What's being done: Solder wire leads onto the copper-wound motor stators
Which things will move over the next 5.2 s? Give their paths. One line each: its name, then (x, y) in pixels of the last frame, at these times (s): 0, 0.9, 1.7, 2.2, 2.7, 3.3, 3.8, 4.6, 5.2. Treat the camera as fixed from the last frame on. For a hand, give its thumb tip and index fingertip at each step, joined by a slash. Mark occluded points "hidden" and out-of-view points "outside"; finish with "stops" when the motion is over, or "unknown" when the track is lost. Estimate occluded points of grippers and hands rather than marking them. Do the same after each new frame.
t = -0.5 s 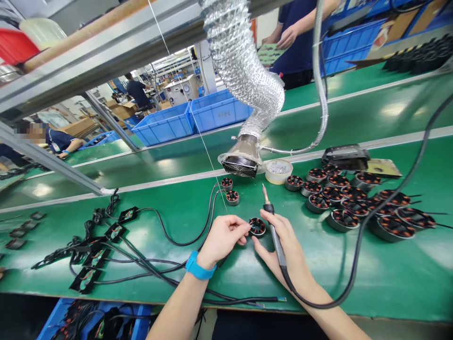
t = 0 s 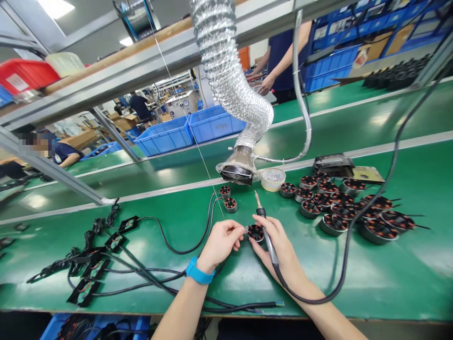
gray soldering iron: (268, 240) (290, 247) (285, 249) (284, 239) (286, 237) (273, 232) (273, 232) (269, 232) (269, 233)
copper-wound motor stator: (256, 232) (280, 241) (273, 238) (274, 236) (273, 234) (266, 233) stops
black cable with wire leads: (172, 278) (172, 278) (236, 257) (224, 274) (213, 282) (208, 286) (205, 286) (204, 282) (204, 282)
thin silver solder wire: (202, 161) (224, 153) (198, 145) stops
left hand: (247, 226)/(245, 234) (250, 215)/(249, 217) (271, 234)/(254, 233) (271, 232)/(261, 237) (266, 236)/(261, 233) (260, 223)/(258, 234) (259, 236)/(256, 236) (260, 230)/(251, 233) (258, 224)/(252, 236)
right hand: (256, 236)/(254, 217) (280, 247)/(277, 226) (278, 246)/(271, 225) (272, 236)/(270, 222) (269, 235)/(269, 221) (263, 231)/(254, 217) stops

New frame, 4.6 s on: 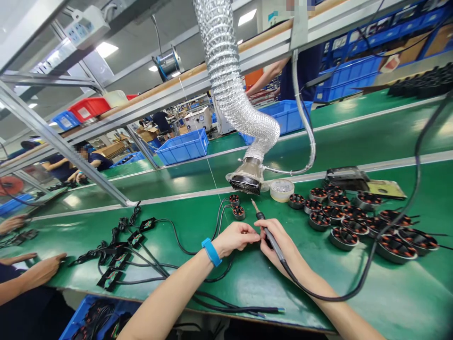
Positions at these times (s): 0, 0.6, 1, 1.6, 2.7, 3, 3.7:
gray soldering iron: (272, 239) (272, 240) (272, 240) (276, 240) (277, 241) (277, 243) (268, 251)
black cable with wire leads: (210, 280) (210, 279) (210, 280) (211, 280) (207, 279) (208, 278) (223, 283)
left hand: (263, 237)/(256, 240) (261, 230)/(256, 242) (260, 230)/(255, 242) (263, 234)/(257, 243) (254, 233)/(247, 238) (255, 231)/(248, 236) (260, 238)/(256, 250)
right hand: (265, 238)/(254, 225) (264, 239)/(256, 226) (264, 239)/(256, 226) (266, 239)/(260, 226) (268, 239)/(262, 226) (268, 239)/(261, 227) (266, 247)/(253, 236)

